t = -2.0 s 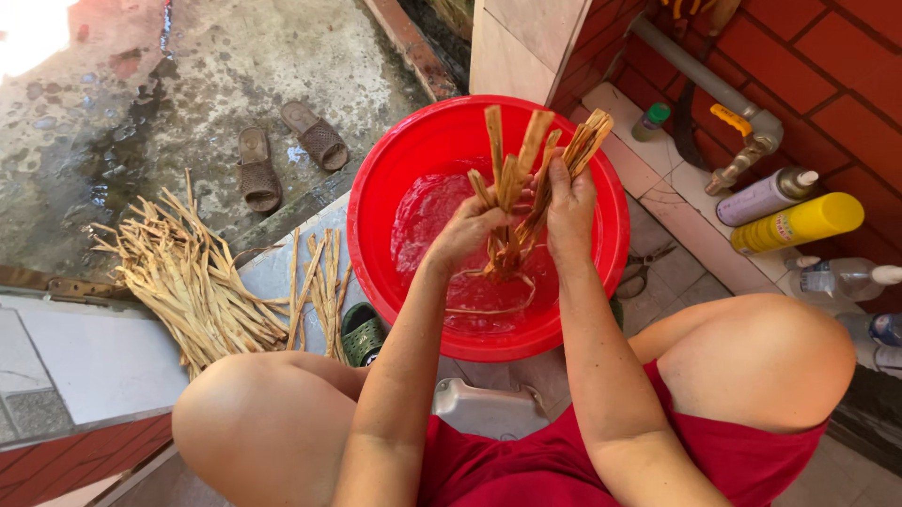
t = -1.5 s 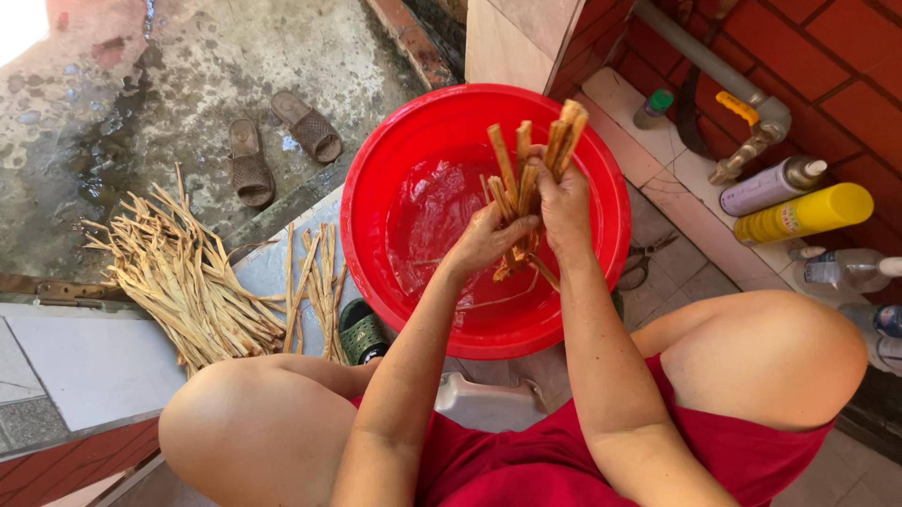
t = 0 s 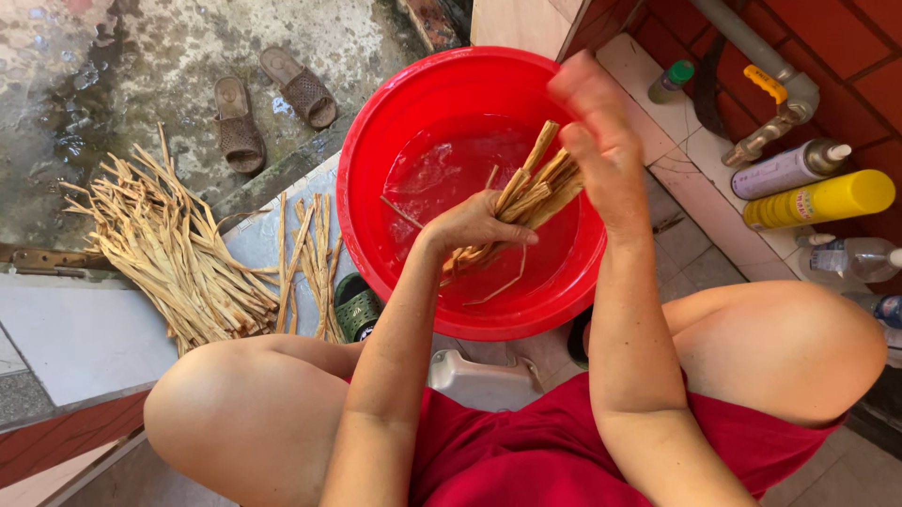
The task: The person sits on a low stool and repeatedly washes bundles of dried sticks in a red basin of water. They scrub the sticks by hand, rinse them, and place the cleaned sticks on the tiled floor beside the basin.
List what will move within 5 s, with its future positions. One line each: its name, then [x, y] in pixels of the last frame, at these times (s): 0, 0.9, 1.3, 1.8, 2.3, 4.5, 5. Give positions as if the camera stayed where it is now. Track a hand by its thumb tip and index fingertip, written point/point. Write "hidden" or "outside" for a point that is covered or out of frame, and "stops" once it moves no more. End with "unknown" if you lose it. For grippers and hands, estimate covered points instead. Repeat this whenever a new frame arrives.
bundle of dried sticks: [510, 211] [528, 150] [520, 196] [492, 254] [564, 110] [154, 268] hidden
single thin dried stick: [516, 279] [516, 279] [516, 279] [516, 279] [446, 184] hidden hidden
left hand: [530, 241]/[528, 224] [544, 171]/[523, 113] [484, 219]/[466, 185] [448, 259]/[456, 242] [419, 211]/[422, 207] [134, 235]/[83, 236] [237, 280]/[221, 274]
right hand: [561, 135]/[556, 101] [485, 173]/[508, 112] [537, 177]/[546, 172] [520, 242]/[524, 244] [583, 84]/[587, 83] [438, 188]/[426, 171] [416, 212]/[405, 199]

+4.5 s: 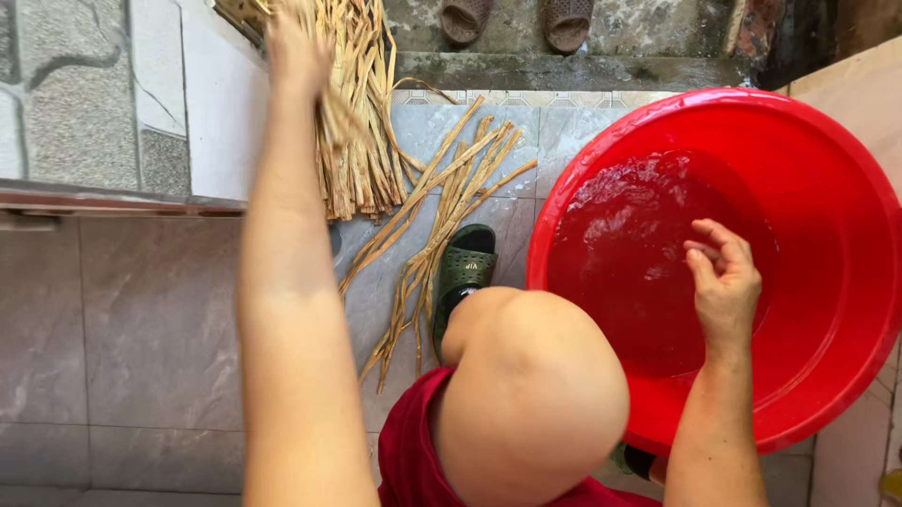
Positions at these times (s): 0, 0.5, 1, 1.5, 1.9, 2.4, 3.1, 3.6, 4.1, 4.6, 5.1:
small bundle of dried sticks: [434, 232] [434, 232] [435, 243] [443, 231] [424, 211] [438, 85] [678, 271] [597, 331] [630, 292] [617, 293] [634, 319]
left hand: [329, 29]/outside [384, 150]/[372, 131] [448, 263]/[424, 222] [469, 219]/[454, 207] [454, 185]/[454, 182] [486, 73]/[478, 37] [701, 284]/[719, 266] [641, 329]/[624, 322] [652, 247]/[660, 251] [641, 252]/[640, 263] [658, 247]/[649, 247]
right hand: [695, 253]/[701, 226] [630, 243]/[631, 221] [623, 259]/[621, 239] [618, 263]/[616, 243] [620, 263]/[617, 244] [636, 250]/[634, 228] [739, 305]/[735, 292] [638, 298]/[634, 293] [662, 251]/[664, 240] [649, 258]/[663, 248] [672, 248]/[671, 244]

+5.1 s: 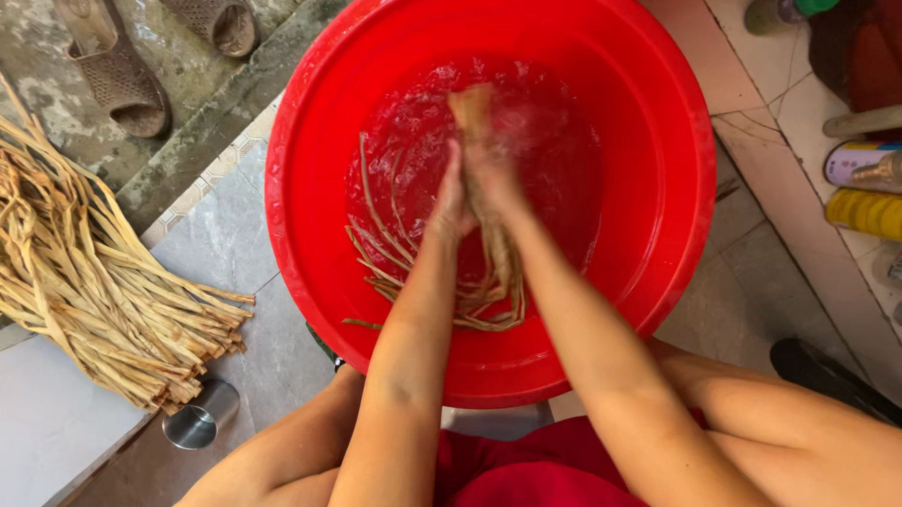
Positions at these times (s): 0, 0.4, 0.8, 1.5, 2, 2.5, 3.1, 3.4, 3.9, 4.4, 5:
small bundle of dried sticks: [493, 246] [499, 246] [500, 238] [502, 232] [515, 239] [486, 209] [504, 209] [499, 231] [468, 256] [478, 267] [467, 252]
left hand: [462, 165]/[471, 158] [466, 156]/[485, 143] [417, 142]/[449, 129] [506, 216]/[506, 191] [525, 262]/[521, 243] [457, 184]/[460, 177] [487, 201]/[488, 169] [486, 207]/[468, 223] [435, 174]/[467, 174] [443, 164]/[478, 164] [462, 133]/[462, 124]
right hand: [469, 160]/[478, 146] [498, 146]/[491, 142] [512, 148]/[510, 127] [511, 171]/[507, 169] [505, 187]/[506, 185] [551, 149]/[605, 131] [497, 208]/[494, 211] [473, 243]/[470, 237] [454, 172]/[470, 154] [454, 171]/[455, 139] [522, 169]/[521, 164]

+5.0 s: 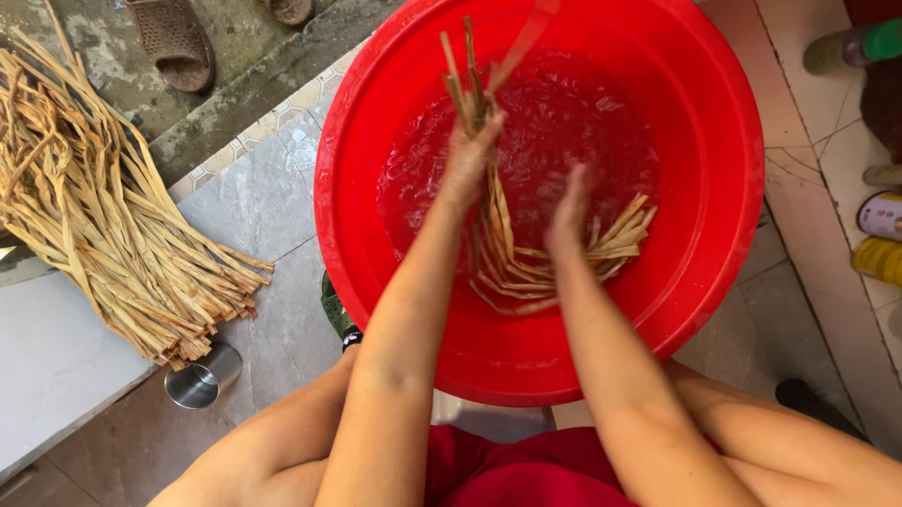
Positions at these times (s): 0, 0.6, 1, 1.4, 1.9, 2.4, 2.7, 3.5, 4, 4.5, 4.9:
small bundle of dried sticks: [496, 246] [504, 251] [508, 227] [478, 255] [483, 267] [561, 200] [525, 202] [670, 260] [623, 267] [537, 212] [534, 187]
left hand: [507, 122]/[505, 112] [458, 168]/[479, 164] [511, 153]/[513, 159] [447, 200]/[435, 198] [452, 254]/[446, 246] [454, 214]/[449, 203] [481, 240]/[475, 226] [647, 294]/[654, 249] [615, 273]/[631, 255] [543, 270]/[535, 249] [551, 243]/[549, 237]
right hand: [561, 166]/[558, 160] [508, 191]/[513, 172] [535, 149]/[512, 164] [494, 308]/[508, 287] [518, 331]/[525, 303] [540, 238]/[541, 235] [499, 237]/[495, 225] [685, 302]/[657, 217] [653, 311]/[610, 225] [540, 298]/[529, 271] [551, 267]/[550, 245]

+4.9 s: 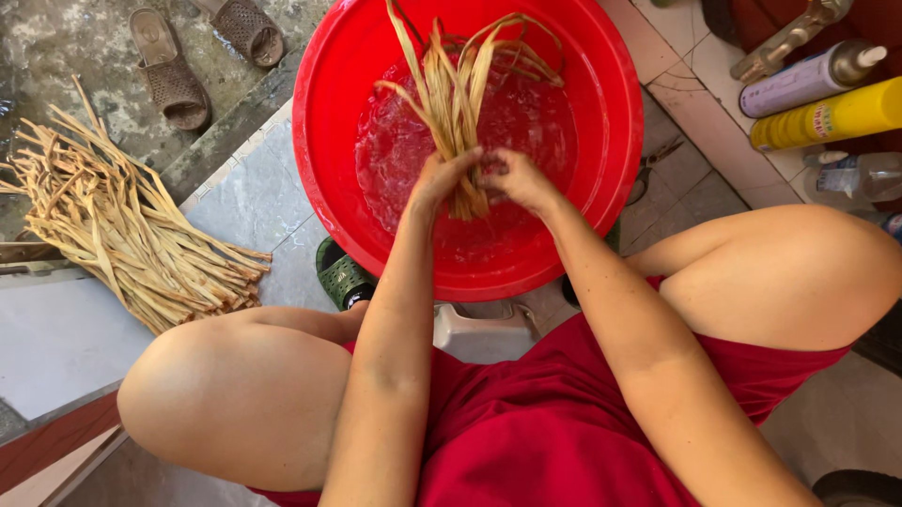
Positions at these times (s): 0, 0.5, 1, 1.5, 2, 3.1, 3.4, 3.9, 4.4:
small bundle of dried sticks: [454, 120] [466, 121] [394, 107] [463, 111] [469, 138] [400, 109] [410, 126] [437, 146] [175, 52]
left hand: [475, 157]/[477, 159] [489, 209]/[492, 212] [422, 105]/[427, 117] [488, 156]/[498, 158] [506, 230]/[496, 229] [403, 192]/[395, 188] [427, 186]/[422, 185] [441, 169]/[433, 161] [16, 135]/outside
right hand: [483, 183]/[482, 171] [490, 181]/[484, 182] [467, 194]/[471, 190] [479, 144]/[476, 150] [468, 167]/[467, 162] [417, 179]/[412, 174] [475, 158]/[476, 160] [469, 180]/[471, 187] [463, 151]/[458, 148]

